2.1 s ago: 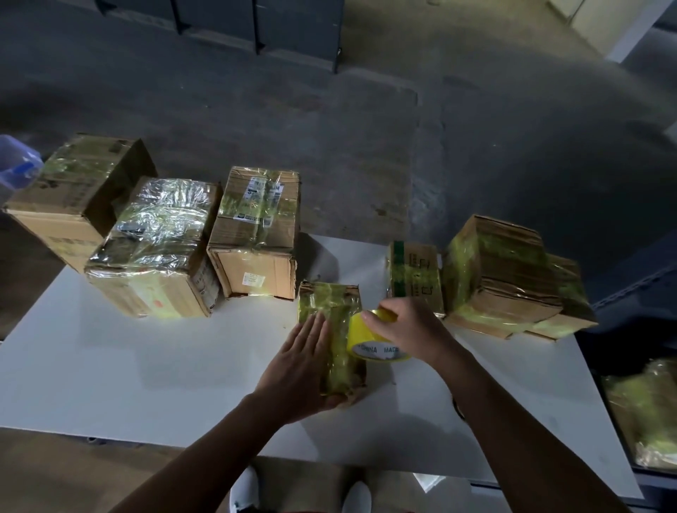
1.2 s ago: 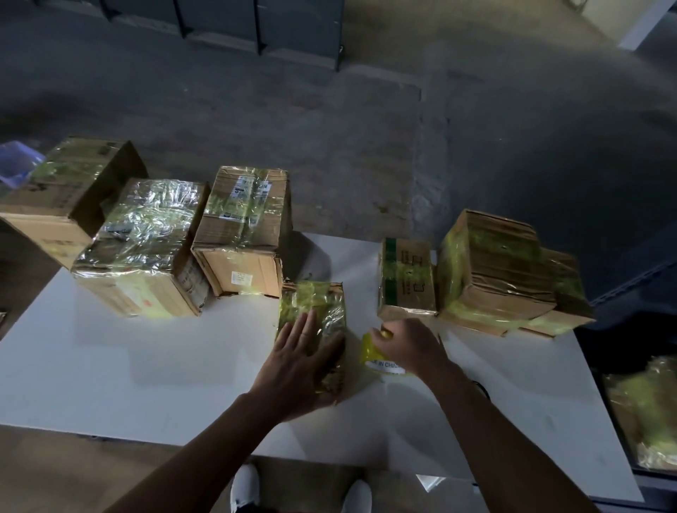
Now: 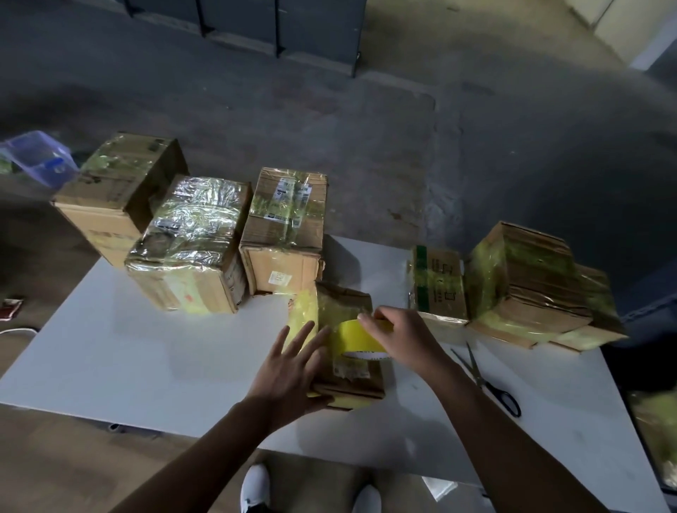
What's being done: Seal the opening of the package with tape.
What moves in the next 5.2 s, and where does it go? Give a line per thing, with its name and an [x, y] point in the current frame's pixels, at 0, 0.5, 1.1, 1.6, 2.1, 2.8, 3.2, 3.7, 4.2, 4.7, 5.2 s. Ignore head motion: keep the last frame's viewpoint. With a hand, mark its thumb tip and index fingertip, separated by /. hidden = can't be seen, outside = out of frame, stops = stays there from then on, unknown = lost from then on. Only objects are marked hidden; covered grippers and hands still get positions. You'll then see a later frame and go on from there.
small taped cardboard box: [338, 345] [323, 349] [329, 344] [332, 345] [328, 343] [330, 340] [339, 333] [330, 335] [327, 331] stops
yellow tape roll: [362, 340] [324, 338] [359, 344] [391, 355] [391, 357] [394, 369] [388, 325] [388, 338] [384, 337] [394, 346] [378, 360]
left hand: [326, 417]/[319, 357] [296, 418]/[290, 349] [353, 402]/[335, 321] [347, 404]/[336, 329] [353, 405]/[360, 340] [357, 396]/[375, 357] [345, 402]/[345, 347] [325, 393]/[318, 345] [357, 394]/[334, 308] [347, 396]/[341, 317] [345, 383]/[370, 329]
right hand: [359, 316]/[376, 334] [314, 318]/[328, 321] [346, 317]/[367, 337] [381, 333]/[415, 349] [379, 338]/[411, 353] [387, 343]/[404, 366] [386, 302]/[389, 314] [373, 310]/[398, 324] [366, 305]/[382, 323] [378, 322]/[406, 336] [365, 335]/[380, 349]

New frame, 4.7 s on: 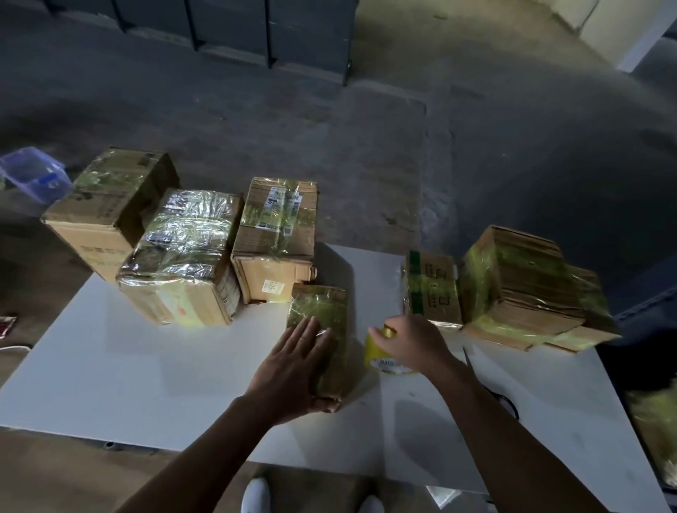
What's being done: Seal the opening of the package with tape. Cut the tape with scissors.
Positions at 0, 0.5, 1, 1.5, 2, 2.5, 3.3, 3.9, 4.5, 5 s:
small taped cardboard box: [318, 344] [316, 342] [322, 339] [327, 350] [316, 356] [316, 353] [318, 350] [343, 353] [347, 336] [357, 336]
yellow tape roll: [388, 352] [376, 369] [379, 348] [359, 359] [311, 358] [346, 355] [394, 365] [410, 395] [414, 405] [414, 405]
left hand: [342, 405]/[334, 325] [339, 392]/[363, 337] [333, 406]/[337, 353] [317, 430]/[316, 364] [291, 441]/[285, 357] [303, 402]/[293, 335] [327, 405]/[320, 335] [334, 406]/[357, 354] [362, 381]/[351, 331] [355, 359]/[355, 349]
right hand: [371, 329]/[399, 343] [359, 342]/[374, 356] [366, 328]/[385, 342] [344, 324]/[371, 343] [319, 334]/[330, 324] [345, 330]/[379, 340] [383, 347]/[415, 357] [394, 368]/[407, 386] [431, 371]/[442, 395] [483, 396]/[487, 385]

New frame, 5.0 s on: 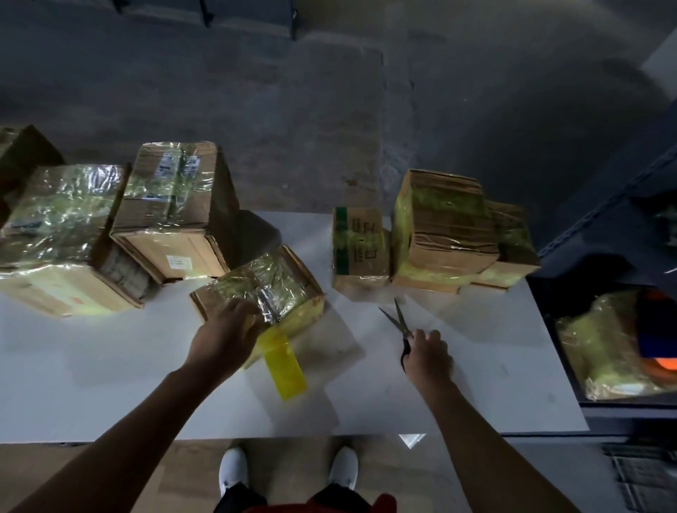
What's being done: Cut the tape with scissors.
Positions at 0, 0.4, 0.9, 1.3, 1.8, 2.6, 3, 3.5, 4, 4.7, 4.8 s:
yellow tape roll: [284, 366] [284, 366] [273, 374] [260, 372] [240, 374] stops
black-handled scissors: [407, 334] [405, 340] [344, 322] [292, 326] [306, 332] [274, 330] stops
left hand: [259, 325]/[259, 315] [264, 315]/[263, 326] [259, 360]/[257, 360] [269, 355]/[247, 347] [249, 363]/[229, 340] [249, 365]/[227, 341] [248, 364]/[226, 336] stops
right hand: [410, 343]/[415, 332] [406, 352]/[418, 346] [351, 344]/[346, 331] [311, 345]/[299, 331] [319, 351]/[322, 340] [283, 343]/[292, 339] [283, 340]/[295, 336] [281, 341]/[290, 336] [283, 347]/[290, 339] [285, 349]/[290, 345] [287, 350]/[291, 345]

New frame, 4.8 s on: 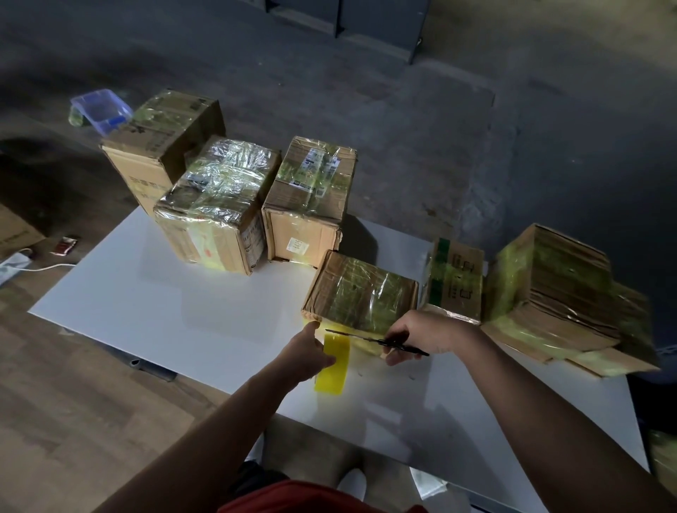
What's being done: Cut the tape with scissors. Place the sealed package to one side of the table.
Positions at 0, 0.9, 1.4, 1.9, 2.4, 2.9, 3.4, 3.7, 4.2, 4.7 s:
small taped cardboard box: [360, 300] [366, 300] [366, 300] [366, 300] [366, 300] [365, 303] [347, 330] stops
yellow tape roll: [332, 364] [328, 379] [396, 412] [424, 405] [421, 399] stops
black-handled scissors: [383, 342] [407, 358] [459, 407] [456, 391] [454, 380] [458, 389] stops
left hand: [333, 360]/[318, 322] [332, 368]/[328, 351] [396, 384]/[400, 384] [425, 404]/[401, 371] [408, 365]/[401, 369] [357, 319]/[348, 291] [334, 319]/[327, 308] [336, 324]/[316, 317] [337, 330]/[318, 348] [334, 328]/[322, 341]
right hand: [380, 360]/[383, 357] [402, 373]/[405, 368] [462, 422]/[471, 421] [472, 404]/[477, 384] [461, 382]/[463, 377] [409, 322]/[410, 333] [386, 293]/[395, 286] [345, 334]/[366, 334] [368, 332]/[374, 343] [361, 322]/[367, 335]

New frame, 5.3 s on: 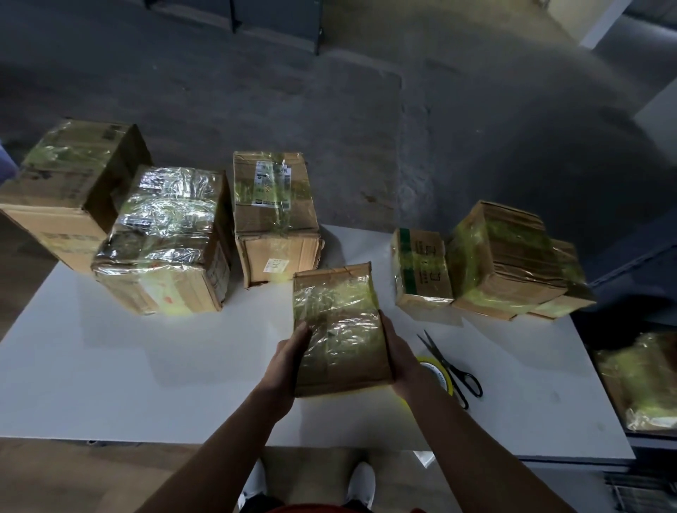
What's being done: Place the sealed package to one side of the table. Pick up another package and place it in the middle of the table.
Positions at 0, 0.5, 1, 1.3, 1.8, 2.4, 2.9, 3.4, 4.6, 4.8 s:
small taped cardboard box: [340, 331] [365, 311] [366, 280] [362, 278] [365, 264] [375, 258] stops
tall cardboard box with white labels: [276, 217] [276, 217] [276, 217] [276, 217] [276, 217] [274, 211] [292, 263] [309, 311] [284, 345] [281, 345]
left hand: [311, 324]/[328, 328] [343, 300]/[336, 309] [350, 278]/[345, 281] [354, 296]/[352, 295] [361, 293]/[359, 283] [290, 244]/[280, 219] [272, 252]/[259, 260] [298, 312]/[270, 322] [248, 356]/[230, 321] [246, 350]/[229, 332]
right hand: [369, 311]/[349, 328] [373, 309]/[378, 318] [387, 278]/[391, 290] [389, 275]/[397, 271] [393, 265]/[396, 248] [330, 228]/[331, 216] [310, 229]/[327, 219] [327, 288]/[349, 270] [313, 341]/[330, 323] [310, 348]/[324, 340]

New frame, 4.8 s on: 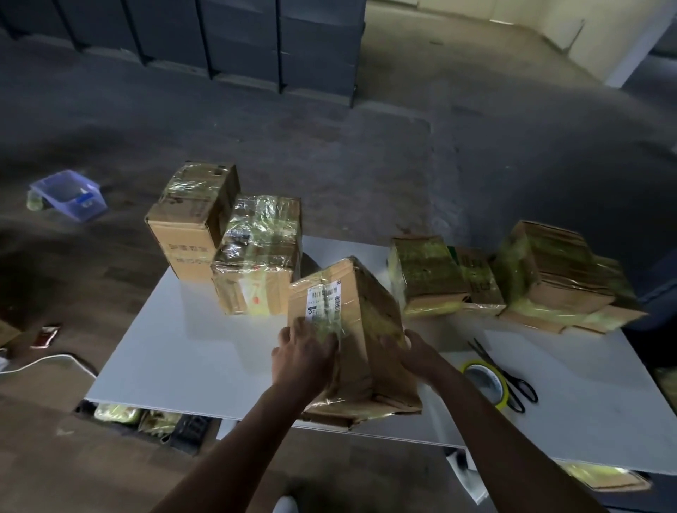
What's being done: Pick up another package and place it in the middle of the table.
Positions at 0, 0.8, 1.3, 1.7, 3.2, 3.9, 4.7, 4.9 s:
tall cardboard box with white labels: [349, 341] [366, 359] [364, 356] [362, 344] [370, 351] [348, 346] [365, 350] [365, 349]
left hand: [333, 332]/[315, 320] [336, 326]/[334, 354] [333, 343]/[329, 350] [326, 329]/[327, 321] [328, 324]/[339, 329] [319, 314]/[318, 325] [337, 299]/[344, 300] [346, 294]/[354, 311]
right hand: [381, 336]/[390, 334] [382, 340]/[409, 338] [392, 331]/[408, 336] [395, 304]/[406, 325] [394, 307]/[401, 294] [369, 322]/[387, 322] [398, 320]/[406, 318] [404, 318]/[409, 316]

